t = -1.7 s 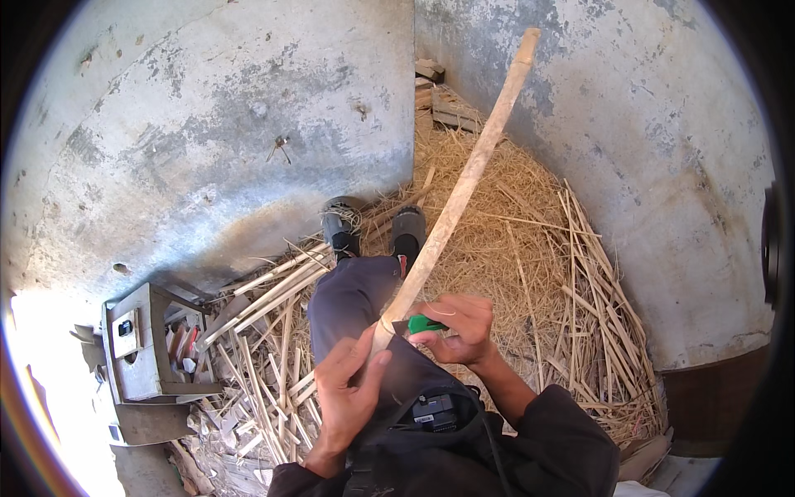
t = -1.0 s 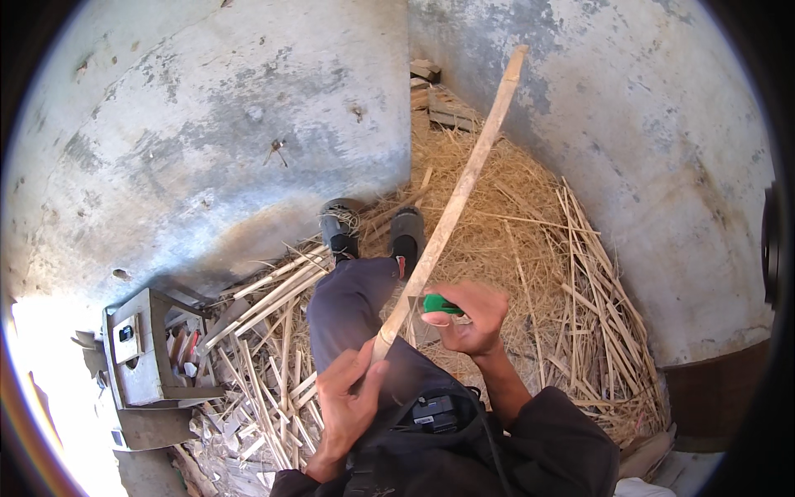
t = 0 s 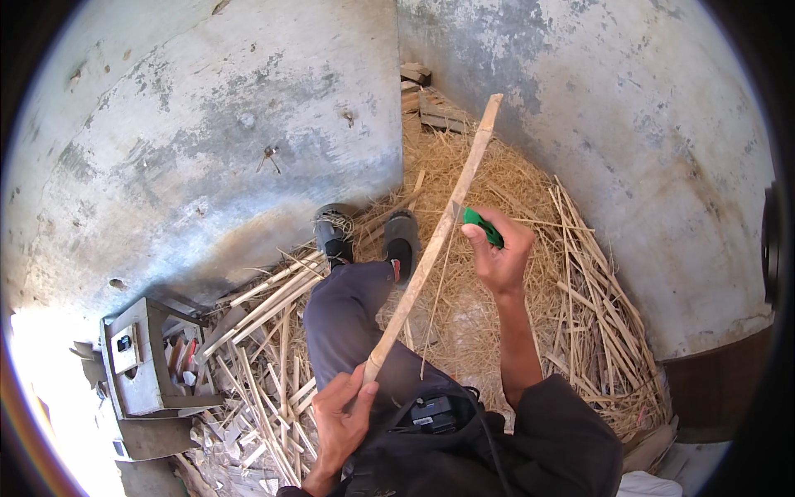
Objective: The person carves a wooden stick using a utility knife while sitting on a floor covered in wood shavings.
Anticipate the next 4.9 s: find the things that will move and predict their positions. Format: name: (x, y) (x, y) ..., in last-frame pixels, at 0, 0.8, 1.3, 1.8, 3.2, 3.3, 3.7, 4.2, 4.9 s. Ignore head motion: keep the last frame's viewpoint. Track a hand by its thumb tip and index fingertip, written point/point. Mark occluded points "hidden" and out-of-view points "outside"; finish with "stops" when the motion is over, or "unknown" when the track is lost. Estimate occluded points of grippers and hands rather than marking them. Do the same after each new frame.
long pale wooden stick: (441, 234) (429, 241) (424, 238) (410, 223) (440, 248) (440, 248) (433, 258) (402, 223) (453, 181)
green utility knife: (478, 224) (487, 177) (480, 180) (472, 217) (506, 168) (507, 169) (524, 168) (500, 242) (426, 312)
left hand: (374, 384)/(368, 362) (371, 385)/(365, 365) (366, 378)/(359, 360) (360, 353)/(368, 344) (363, 370)/(367, 357) (363, 370)/(367, 357) (358, 370)/(366, 362) (347, 350)/(369, 350) (373, 340)/(386, 326)
right hand: (461, 226)/(466, 212) (473, 171)/(475, 167) (481, 162)/(461, 179) (466, 211)/(450, 213) (488, 168)/(486, 175) (489, 171)/(486, 178) (518, 159)/(506, 164) (489, 251)/(507, 253) (412, 329)/(413, 298)

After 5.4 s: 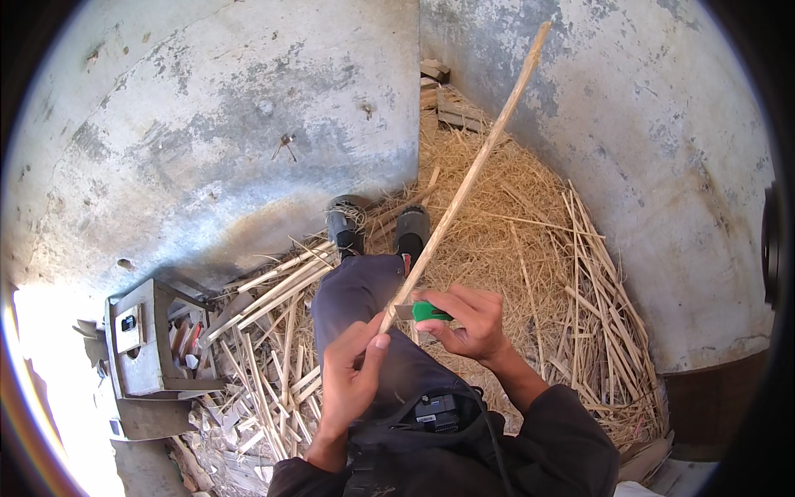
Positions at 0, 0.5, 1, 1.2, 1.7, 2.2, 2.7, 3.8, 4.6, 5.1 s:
long pale wooden stick: (470, 179) (472, 181) (472, 184) (478, 193) (459, 222) (454, 238) (447, 246) (458, 194) (462, 200) (454, 207)
green utility knife: (427, 312) (432, 307) (439, 299) (451, 291) (487, 241) (514, 200) (508, 195) (439, 290) (450, 281) (449, 275)
left hand: (383, 335)/(388, 314) (386, 338)/(388, 314) (387, 340)/(388, 322) (388, 342)/(389, 324) (381, 359)/(382, 342) (376, 366)/(376, 350) (371, 367)/(373, 355) (378, 336)/(398, 336) (379, 344)/(399, 343) (375, 347)/(393, 345)
right hand: (412, 328)/(418, 294) (416, 319)/(427, 289) (425, 311)/(436, 282) (435, 299)/(446, 274) (472, 239)/(482, 226) (495, 198)/(499, 191) (507, 182)/(490, 190) (424, 302)/(435, 277) (435, 289)/(450, 268) (436, 280)/(449, 261)

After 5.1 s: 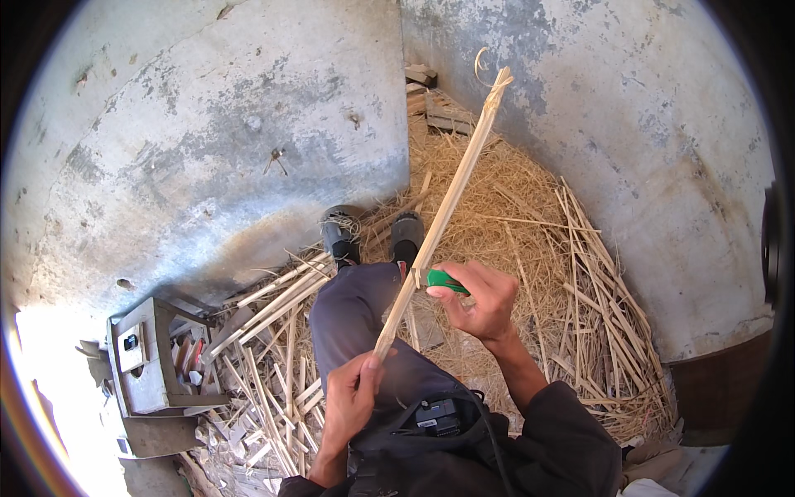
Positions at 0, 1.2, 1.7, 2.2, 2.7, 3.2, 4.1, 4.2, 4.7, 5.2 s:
long pale wooden stick: (445, 212) (413, 209) (411, 183) (430, 183) (433, 180) (423, 178) (431, 197) (424, 199) (430, 210) (423, 216)
green utility knife: (442, 281) (506, 213) (431, 296) (419, 316) (419, 319) (418, 314) (439, 284) (435, 285) (453, 257) (458, 235)
left hand: (373, 355)/(391, 353) (355, 356)/(380, 358) (363, 334)/(393, 340) (375, 342)/(394, 342) (379, 344)/(391, 339) (380, 346)/(389, 349) (379, 357)/(385, 366) (377, 359)/(383, 368) (376, 366)/(379, 374) (372, 367)/(374, 378)
right hand: (429, 287)/(442, 268) (499, 220)/(494, 215) (415, 307)/(419, 289) (405, 328)/(411, 305) (407, 332)/(413, 304) (405, 327)/(415, 297) (419, 297)/(431, 272) (420, 295)/(430, 270) (434, 265)/(445, 247) (439, 238)/(449, 222)

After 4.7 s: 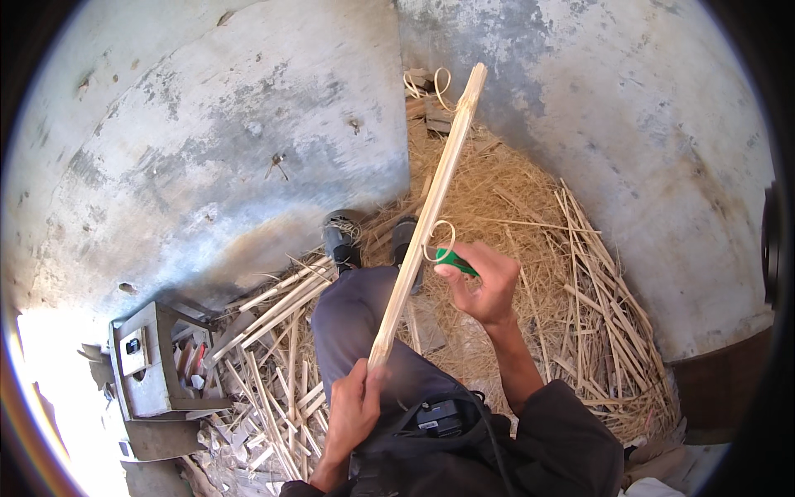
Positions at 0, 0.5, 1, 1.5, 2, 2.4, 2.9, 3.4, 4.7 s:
long pale wooden stick: (430, 214) (423, 220) (420, 231) (465, 293) (387, 204) (423, 179) (430, 176) (431, 176) (434, 199)
green utility knife: (452, 260) (458, 238) (471, 205) (527, 154) (487, 228) (464, 254) (428, 310) (419, 316) (449, 270)
left hand: (378, 367)/(381, 376) (373, 369)/(376, 380) (373, 376)/(377, 387) (376, 400)/(379, 406) (357, 355)/(372, 369) (366, 337)/(387, 330) (377, 341)/(393, 329) (377, 342)/(391, 352) (379, 363)/(391, 364)
right hand: (434, 267)/(445, 249) (438, 240)/(449, 225) (457, 205)/(462, 192) (514, 145)/(516, 147) (477, 232)/(479, 234) (462, 259)/(454, 258) (415, 324)/(420, 297) (408, 329)/(412, 298) (428, 281)/(438, 255)

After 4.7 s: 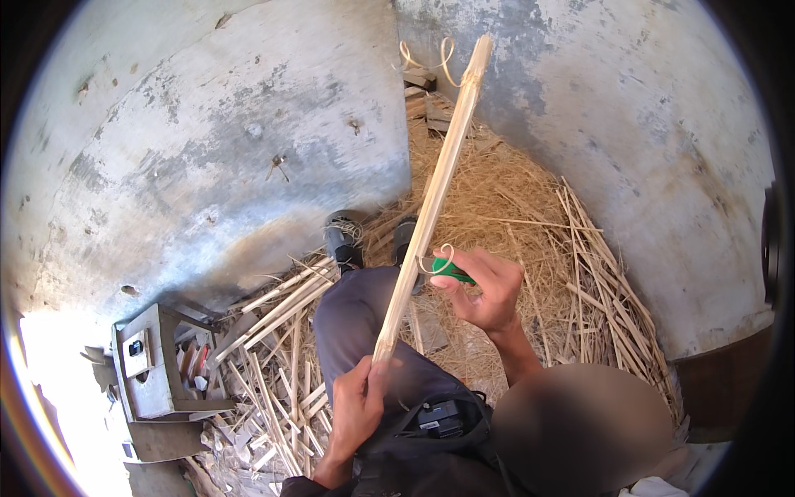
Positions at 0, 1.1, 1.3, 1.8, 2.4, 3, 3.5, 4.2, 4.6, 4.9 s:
long pale wooden stick: (434, 199) (412, 226) (410, 226) (403, 258) (411, 212) (457, 185) (465, 187) (468, 197) (460, 195) (465, 186)
green utility knife: (448, 270) (465, 181) (462, 177) (525, 155) (481, 248) (445, 302) (427, 316) (465, 281) (433, 315) (425, 324)
left hand: (379, 364)/(391, 364) (370, 374)/(380, 377) (368, 372)/(379, 378) (356, 387)/(369, 389) (361, 351)/(378, 343) (387, 342)/(390, 320) (389, 342)/(390, 315) (388, 355)/(388, 331) stops
right hand: (428, 281)/(437, 255) (450, 179)/(454, 167) (447, 177)/(450, 164) (511, 148)/(515, 152) (471, 254)/(475, 252) (429, 316)/(434, 286) (414, 332)/(419, 298) (439, 293)/(450, 264) (421, 323)/(427, 294) (407, 340)/(412, 307)

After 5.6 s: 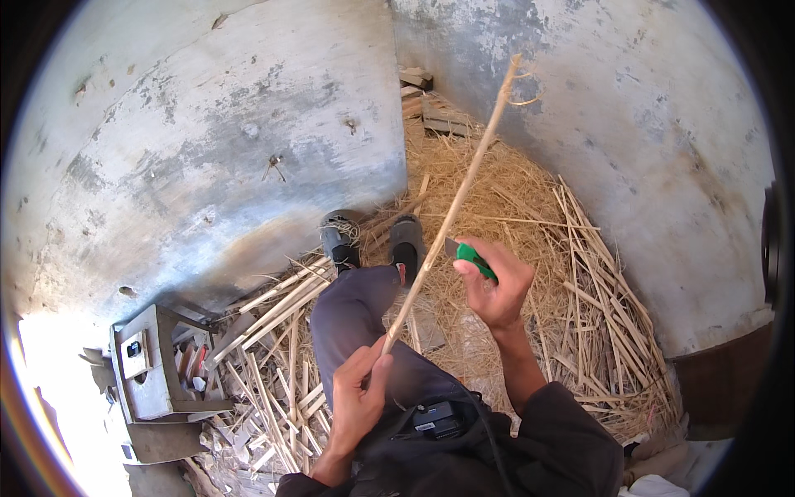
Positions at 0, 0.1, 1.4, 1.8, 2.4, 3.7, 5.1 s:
long pale wooden stick: (457, 204) (454, 204) (493, 233) (469, 202) (469, 196) (473, 226) (468, 231)
green utility knife: (472, 258) (470, 260) (507, 248) (426, 323) (424, 323) (484, 265) (479, 267)
left hand: (387, 356)/(387, 332) (383, 357)/(382, 333) (396, 369)/(395, 345) (391, 355)/(387, 328) (391, 356)/(388, 329) (392, 366)/(391, 341) (392, 363)/(389, 363)
right hand: (442, 274)/(454, 252) (451, 261)/(461, 242) (483, 242)/(488, 237) (410, 335)/(420, 307) (407, 339)/(425, 309) (455, 275)/(468, 256) (466, 269)/(471, 247)

